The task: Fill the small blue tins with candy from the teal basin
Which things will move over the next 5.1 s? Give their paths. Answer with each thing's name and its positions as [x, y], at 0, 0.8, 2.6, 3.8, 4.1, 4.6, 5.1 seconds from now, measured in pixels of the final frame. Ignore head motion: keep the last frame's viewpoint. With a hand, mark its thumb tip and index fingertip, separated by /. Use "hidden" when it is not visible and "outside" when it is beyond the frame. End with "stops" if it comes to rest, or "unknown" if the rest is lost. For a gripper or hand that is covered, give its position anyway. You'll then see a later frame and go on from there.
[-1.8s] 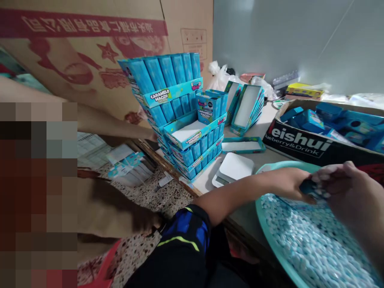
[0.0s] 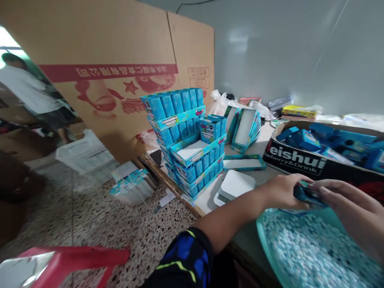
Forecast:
small blue candy tin: [307, 194] [298, 183] [297, 189] [315, 198] [313, 199] [313, 202] [313, 193]
handful of white and blue candies: hidden hidden hidden [336, 187] [334, 190] [334, 191] [344, 190]
left hand: [317, 213]/[316, 184] [303, 186]/[296, 167] [306, 198]/[294, 168] [326, 219]/[330, 206] [325, 218]/[326, 208] [321, 223]/[328, 210] [327, 206]/[325, 187]
right hand: [321, 190]/[315, 185] [332, 184]/[322, 180] unknown

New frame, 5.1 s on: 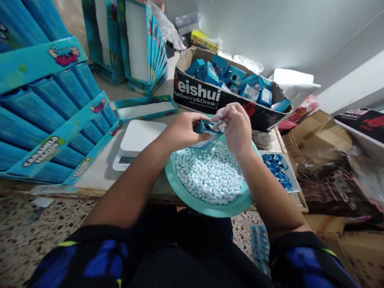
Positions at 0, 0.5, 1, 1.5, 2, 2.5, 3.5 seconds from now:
small blue candy tin: [206, 130] [205, 122] [205, 125] [146, 108] [144, 129] [144, 129] [149, 117]
left hand: [213, 139]/[213, 123] [208, 131]/[208, 115] [207, 134]/[208, 117] [157, 114]/[142, 92] [120, 127]/[120, 111] [102, 121]/[119, 113] [158, 129]/[154, 108]
right hand: [231, 101]/[226, 115] [218, 115]/[217, 116] [221, 125]/[217, 127] [191, 154]/[190, 150] [192, 172]/[191, 166] stops

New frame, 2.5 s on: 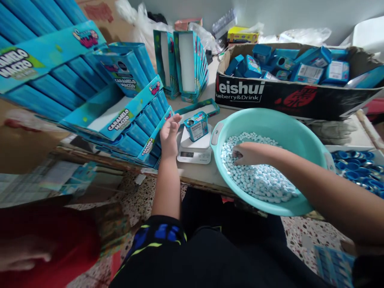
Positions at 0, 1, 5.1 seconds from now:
small blue candy tin: [197, 126] [200, 116] [189, 132]
left hand: [172, 123]/[179, 116] [207, 125]/[204, 108] unknown

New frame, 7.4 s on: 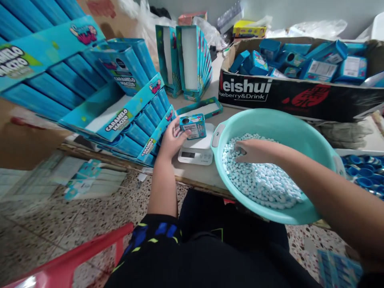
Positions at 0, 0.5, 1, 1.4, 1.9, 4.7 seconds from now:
small blue candy tin: [193, 126] [193, 128] [193, 128] [181, 126] hidden [118, 82]
left hand: [190, 131]/[183, 119] [174, 127]/[179, 116] [183, 128]/[178, 114] [190, 128]/[180, 128] [120, 59]/[80, 54] [277, 136]/[282, 118]

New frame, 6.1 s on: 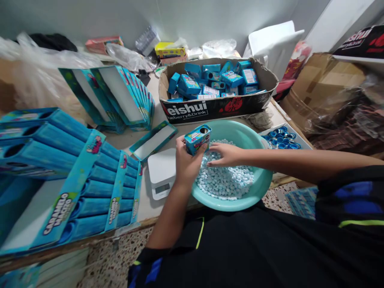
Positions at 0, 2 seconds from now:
small blue candy tin: [197, 139] [219, 160]
left hand: [205, 143]/[191, 138] [220, 171]/[223, 161]
right hand: [207, 169]/[204, 158] [224, 146]/[229, 138]

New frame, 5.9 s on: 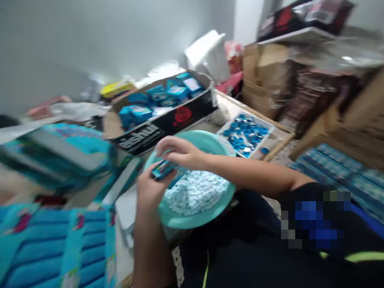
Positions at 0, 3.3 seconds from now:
left hand: [177, 168]/[168, 164] [180, 179]/[167, 168]

